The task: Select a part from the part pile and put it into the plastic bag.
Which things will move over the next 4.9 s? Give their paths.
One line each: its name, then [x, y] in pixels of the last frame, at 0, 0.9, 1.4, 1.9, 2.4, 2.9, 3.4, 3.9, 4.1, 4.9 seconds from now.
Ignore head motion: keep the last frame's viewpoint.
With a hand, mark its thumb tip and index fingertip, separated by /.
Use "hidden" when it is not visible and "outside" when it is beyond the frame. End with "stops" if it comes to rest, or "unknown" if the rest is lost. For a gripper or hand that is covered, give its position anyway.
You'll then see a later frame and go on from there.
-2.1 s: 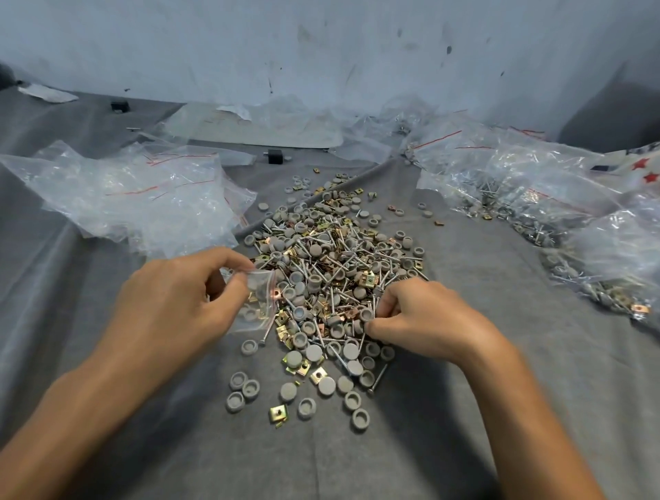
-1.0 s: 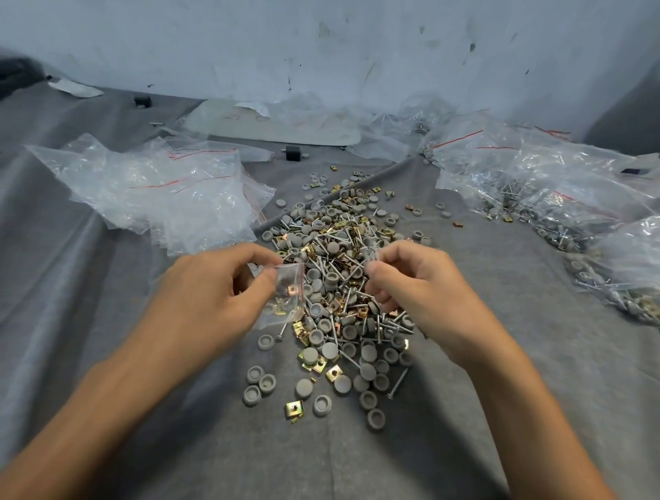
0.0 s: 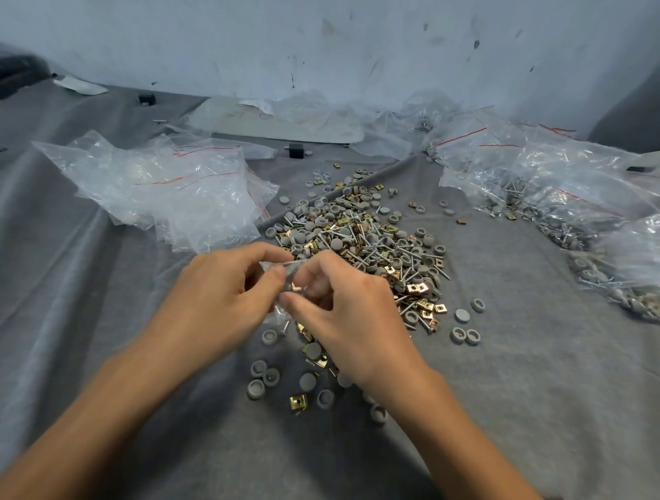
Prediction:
silver screw: hidden hidden hidden hidden [410, 253] [299, 265] hidden hidden hidden hidden
left hand: [282, 265]/[295, 262] [273, 261]/[288, 261] [274, 262]/[290, 258] [274, 262]/[289, 256] [273, 261]/[287, 257] [275, 263]/[292, 262] [272, 258]/[292, 262] stops
right hand: [281, 297]/[293, 287] [393, 272]/[411, 292] [399, 263]/[421, 292] [402, 273]/[409, 285] [407, 258]/[406, 264] [309, 272]/[300, 273] [305, 275]/[287, 264] [327, 313]/[359, 331] [325, 315]/[360, 334] [326, 327]/[339, 334]

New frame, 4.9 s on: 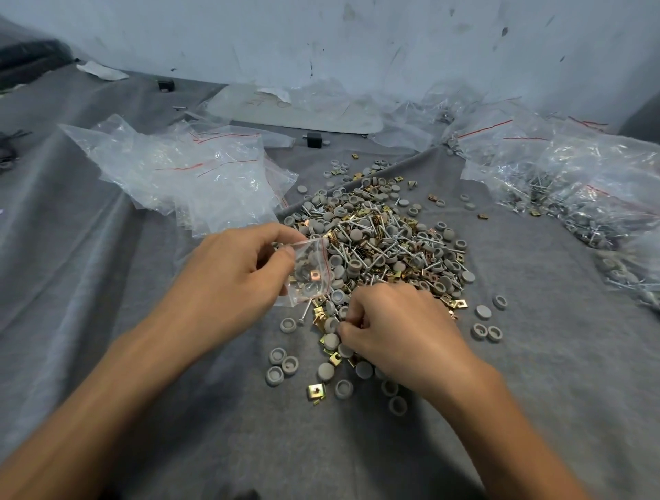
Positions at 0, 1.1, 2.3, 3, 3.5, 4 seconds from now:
right hand: [345, 317]/[357, 325] [335, 263]/[333, 270] [342, 303]/[340, 295] [321, 281]/[316, 272] [326, 361]/[319, 345] [341, 349]/[328, 345]

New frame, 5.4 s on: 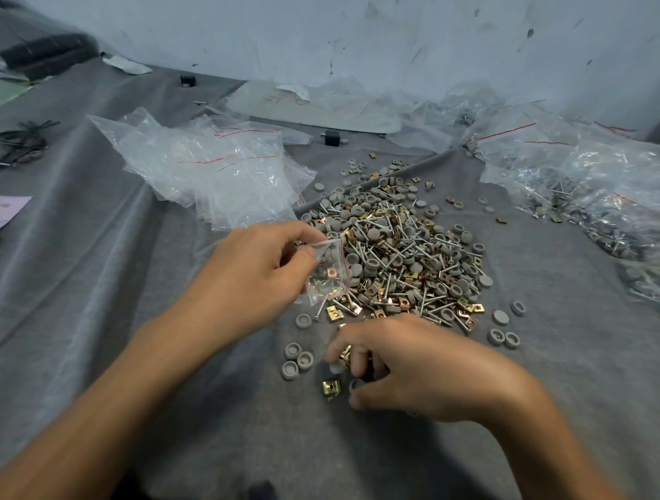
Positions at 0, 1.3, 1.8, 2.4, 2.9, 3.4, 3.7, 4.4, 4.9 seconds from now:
clear zip bag with parts: [326, 269] [331, 281] [324, 268] [233, 230] [322, 259] [331, 271] [326, 260] stops
square brass clip: hidden [340, 347] [340, 347] [340, 347] [340, 347] [340, 347] [340, 347] [348, 338] [362, 282]
square brass clip: hidden [346, 331] [346, 331] [358, 292] [370, 255] hidden hidden hidden hidden
gray plastic cap: [357, 387] [354, 285] hidden hidden hidden hidden hidden hidden hidden
left hand: [316, 245]/[332, 246] [325, 258]/[338, 259] [308, 244]/[330, 245] [214, 180]/[233, 181] [301, 234]/[327, 236] [311, 248]/[337, 247] [303, 240]/[330, 234] stops
right hand: [347, 398]/[330, 364] [355, 294]/[359, 284] [358, 266]/[357, 263] [339, 323]/[344, 325] [373, 262]/[369, 243] [351, 267]/[361, 263] [347, 345]/[347, 344] [354, 339]/[352, 343] [371, 277]/[365, 285]

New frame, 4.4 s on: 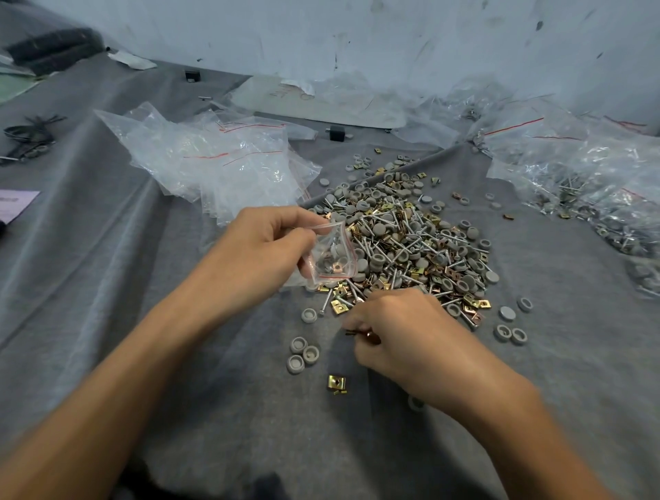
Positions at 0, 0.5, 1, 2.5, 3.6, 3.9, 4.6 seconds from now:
square brass clip: [336, 382] [336, 382] [336, 382] [338, 380] [361, 303] hidden hidden
square brass clip: [354, 332] [369, 276] [367, 244] hidden hidden hidden hidden
left hand: [310, 233]/[337, 228] [314, 234]/[339, 229] [322, 241]/[350, 240] [309, 231]/[337, 224] [311, 235]/[336, 229] [311, 238]/[338, 227] [318, 239]/[341, 235]
right hand: [360, 334]/[357, 338] [377, 271]/[372, 279] [374, 256]/[364, 245] [333, 386]/[333, 375] [368, 301]/[368, 302] [360, 342]/[370, 332] [379, 272]/[380, 264]

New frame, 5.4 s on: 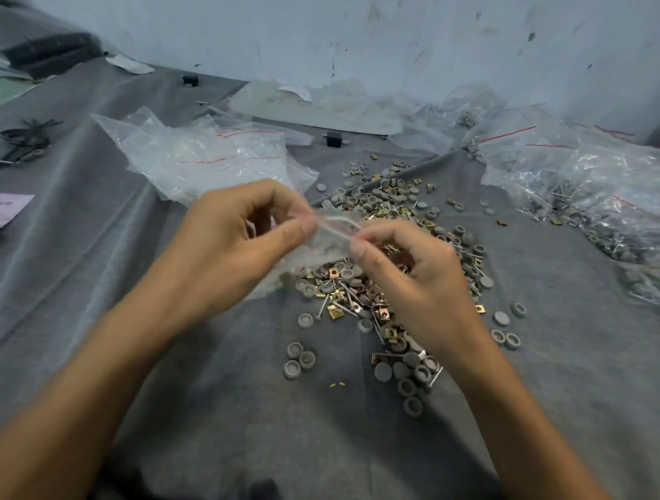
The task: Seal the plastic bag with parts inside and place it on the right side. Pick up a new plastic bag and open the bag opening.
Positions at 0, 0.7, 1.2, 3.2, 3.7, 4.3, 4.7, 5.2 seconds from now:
clear zip bag with parts: [315, 253] [349, 257] [349, 269] hidden outside stops
empty clear zip bag: hidden hidden hidden hidden hidden [247, 187] [378, 260] [368, 350]
left hand: [318, 221]/[316, 218] [349, 217]/[351, 215] [371, 231]/[371, 225] unknown
right hand: [354, 248]/[347, 246] [366, 234]/[368, 201] [368, 235]/[370, 235] unknown

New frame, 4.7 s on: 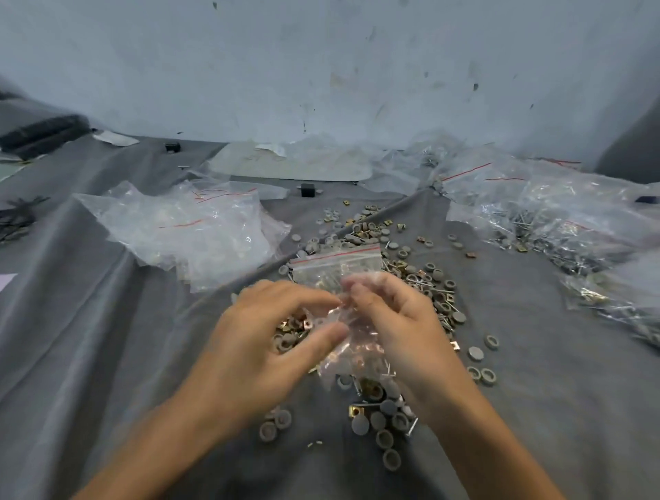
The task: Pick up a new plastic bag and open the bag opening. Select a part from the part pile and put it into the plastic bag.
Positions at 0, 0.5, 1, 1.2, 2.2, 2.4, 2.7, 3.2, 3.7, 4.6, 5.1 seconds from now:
empty clear zip bag: [345, 309] [343, 404] [299, 311] [324, 300] [337, 349] [342, 349] [388, 318] [393, 304] [386, 303] [464, 294] [433, 301]
left hand: [342, 328]/[341, 306] [306, 357]/[322, 334] [257, 281]/[275, 265] [280, 277]/[305, 264] [329, 299]/[343, 278] [315, 302]/[333, 289] [321, 316]/[336, 269] [348, 323]/[353, 333] [333, 305]/[338, 323] [346, 345]/[339, 347] [339, 319]/[314, 290]
right hand: [352, 286]/[339, 288] [331, 352]/[325, 365] [373, 308]/[370, 313] [347, 304]/[360, 265] [305, 410]/[294, 332] [336, 363]/[340, 345] [405, 288]/[413, 296] [455, 250]/[458, 298] [447, 281]/[436, 304] [507, 251]/[509, 241] [432, 284]/[428, 275]

